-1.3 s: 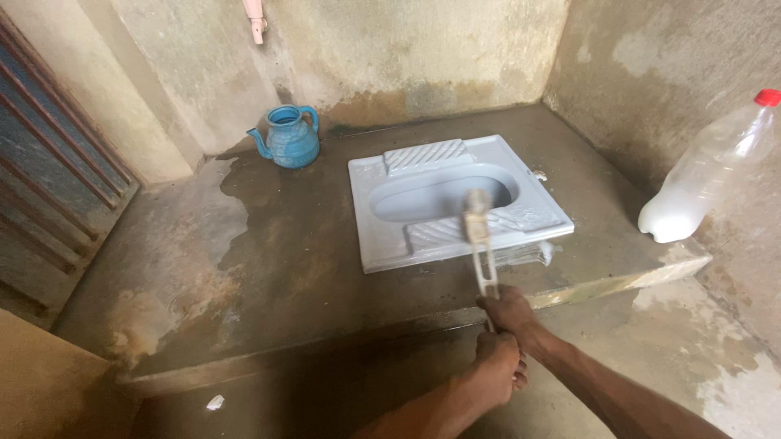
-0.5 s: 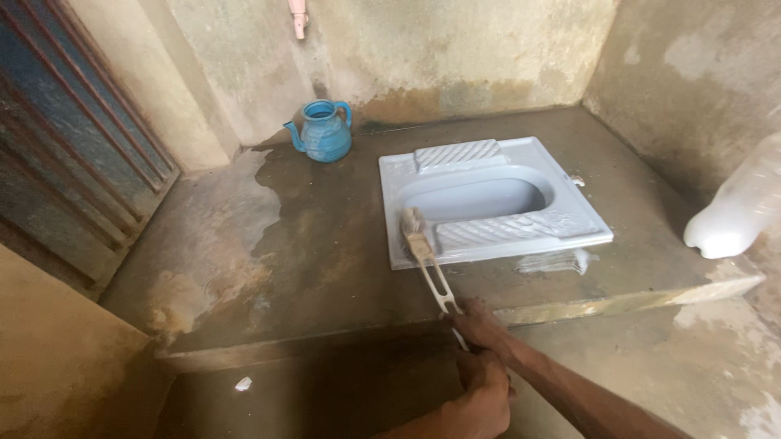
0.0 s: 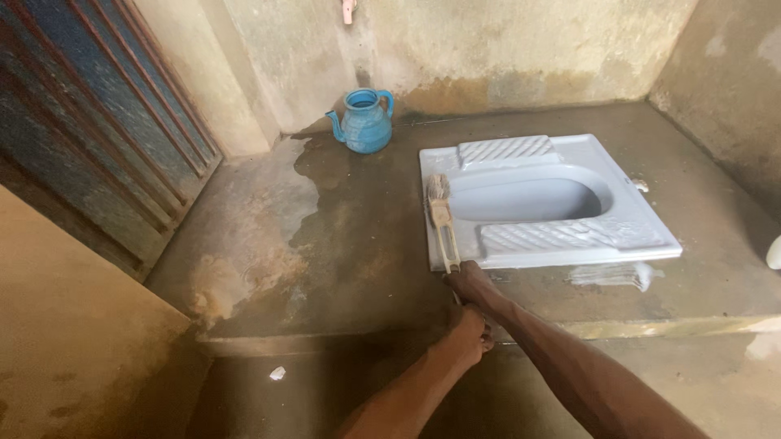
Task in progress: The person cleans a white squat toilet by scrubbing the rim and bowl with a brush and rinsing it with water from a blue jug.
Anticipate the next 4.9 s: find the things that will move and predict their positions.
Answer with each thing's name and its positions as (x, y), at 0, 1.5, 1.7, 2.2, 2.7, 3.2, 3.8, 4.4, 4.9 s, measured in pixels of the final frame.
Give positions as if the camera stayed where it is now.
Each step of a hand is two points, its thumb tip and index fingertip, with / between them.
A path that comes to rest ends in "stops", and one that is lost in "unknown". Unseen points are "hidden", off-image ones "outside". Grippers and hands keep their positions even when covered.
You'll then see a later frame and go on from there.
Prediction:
long-handled cream toilet brush: (448, 241) (442, 218) (434, 225) (443, 239) (432, 219) (443, 258) (448, 266) (450, 260) (518, 265)
left hand: (478, 304)/(486, 311) (476, 273)/(482, 277) (471, 289)/(476, 293) (480, 310)/(484, 314) (461, 288)/(468, 293) (489, 348)/(498, 356) (487, 357)/(496, 367) (485, 350)/(495, 358) (554, 367)/(564, 376)
right hand: (447, 279)/(454, 284) (442, 253)/(459, 257) (437, 262)/(449, 266) (446, 279)/(457, 274) (433, 256)/(449, 259) (451, 301)/(455, 288) (454, 310)/(458, 299) (454, 303)/(461, 295) (518, 310)/(526, 303)

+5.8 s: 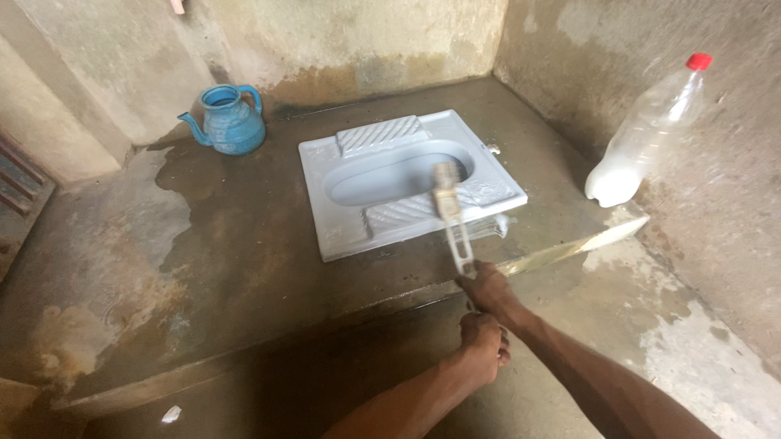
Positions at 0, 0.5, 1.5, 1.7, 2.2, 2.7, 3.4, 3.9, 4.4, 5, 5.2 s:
long-handled cream toilet brush: (456, 234) (392, 248) (429, 238) (468, 225) (441, 225) (421, 222) (442, 220) (455, 223) (473, 223) (439, 237) (477, 225)
left hand: (492, 323)/(501, 330) (450, 337)/(456, 342) (491, 319)/(499, 322) (498, 309)/(504, 313) (497, 300)/(501, 301) (477, 291)/(481, 295) (491, 306)/(495, 306) (497, 309)/(503, 310) (501, 309)/(507, 309) (493, 317)/(498, 322) (506, 307)/(513, 311)
right hand: (457, 279)/(464, 273) (403, 293)/(408, 280) (441, 281)/(443, 268) (466, 268)/(473, 264) (451, 265)/(456, 260) (432, 263)/(444, 262) (451, 263)/(459, 263) (460, 269)/(465, 267) (472, 266)/(481, 266) (449, 279)/(455, 268) (477, 267)/(487, 266)

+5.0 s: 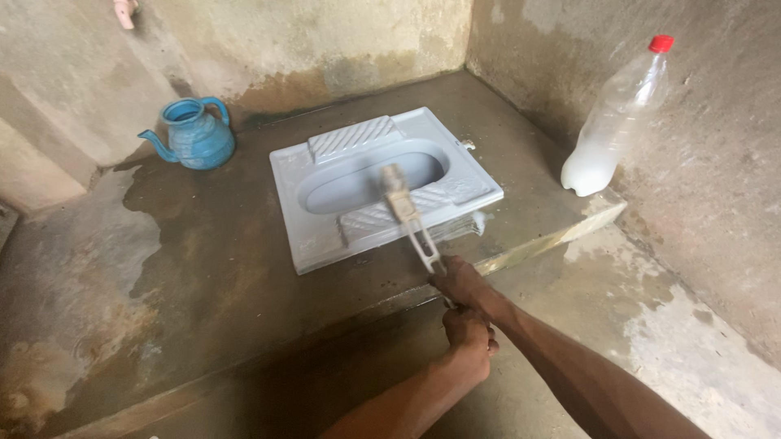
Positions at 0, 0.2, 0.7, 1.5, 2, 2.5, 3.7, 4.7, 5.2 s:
long-handled cream toilet brush: (419, 237) (456, 221) (463, 217) (478, 205) (467, 214) (448, 220) (394, 235) (418, 226) (361, 244)
left hand: (477, 314)/(482, 318) (490, 302)/(496, 306) (514, 294)/(520, 296) (510, 276)/(511, 277) (501, 289)/(504, 292) (475, 295)/(478, 298) (448, 315)/(453, 319) (455, 305)/(459, 309) (421, 316)/(429, 319)
right hand: (431, 278)/(438, 267) (460, 263)/(470, 262) (474, 259)/(481, 250) (476, 243)/(488, 247) (464, 250)/(478, 271) (441, 254)/(448, 270) (402, 278)/(411, 287) (419, 264)/(425, 276) (376, 284)/(384, 295)

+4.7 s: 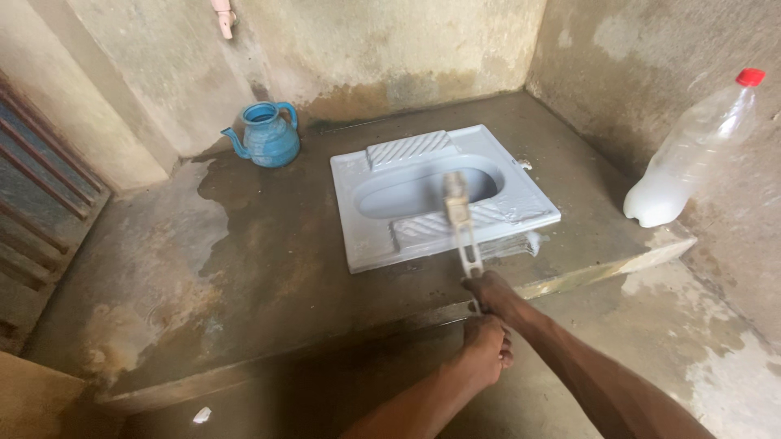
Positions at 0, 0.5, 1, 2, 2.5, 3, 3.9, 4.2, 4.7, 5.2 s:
long-handled cream toilet brush: (466, 241) (407, 254) (464, 233) (436, 253) (481, 231) (485, 229) (516, 224) (519, 221) (518, 218) (509, 196)
left hand: (498, 327)/(503, 332) (462, 334)/(470, 338) (487, 315)/(493, 323) (497, 335)/(504, 340) (519, 308)/(525, 313) (513, 302)/(520, 312) (533, 308)/(534, 310) (538, 299)/(537, 301) (541, 290)/(540, 292) (528, 253)/(533, 256)
right hand: (463, 280)/(468, 293) (418, 295)/(423, 307) (457, 274)/(463, 290) (446, 294)/(451, 304) (479, 268)/(486, 280) (480, 263)/(484, 276) (508, 262)/(512, 278) (514, 258)/(515, 273) (514, 252)/(519, 265) (507, 231)/(520, 224)

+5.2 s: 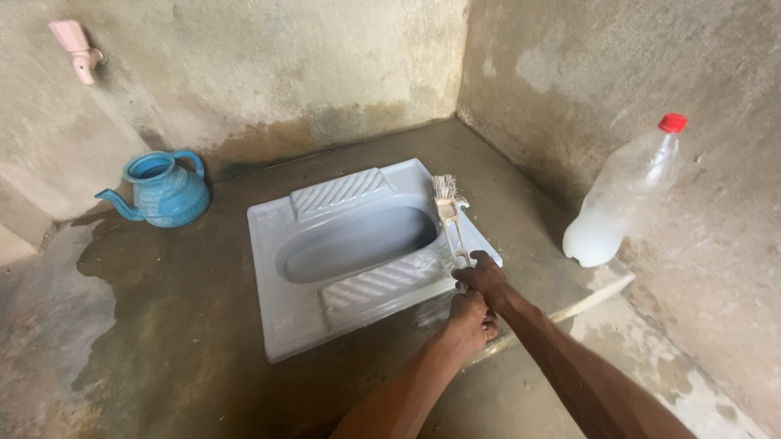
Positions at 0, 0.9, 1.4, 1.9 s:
long-handled cream toilet brush: (454, 235) (417, 220) (411, 212) (398, 206)
left hand: (479, 296)/(485, 300) (450, 264)/(457, 272) (448, 258)/(453, 261) (424, 259)/(426, 260)
right hand: (456, 274)/(469, 262) (426, 257)/(433, 236) (419, 245)/(425, 233) (402, 238)/(414, 219)

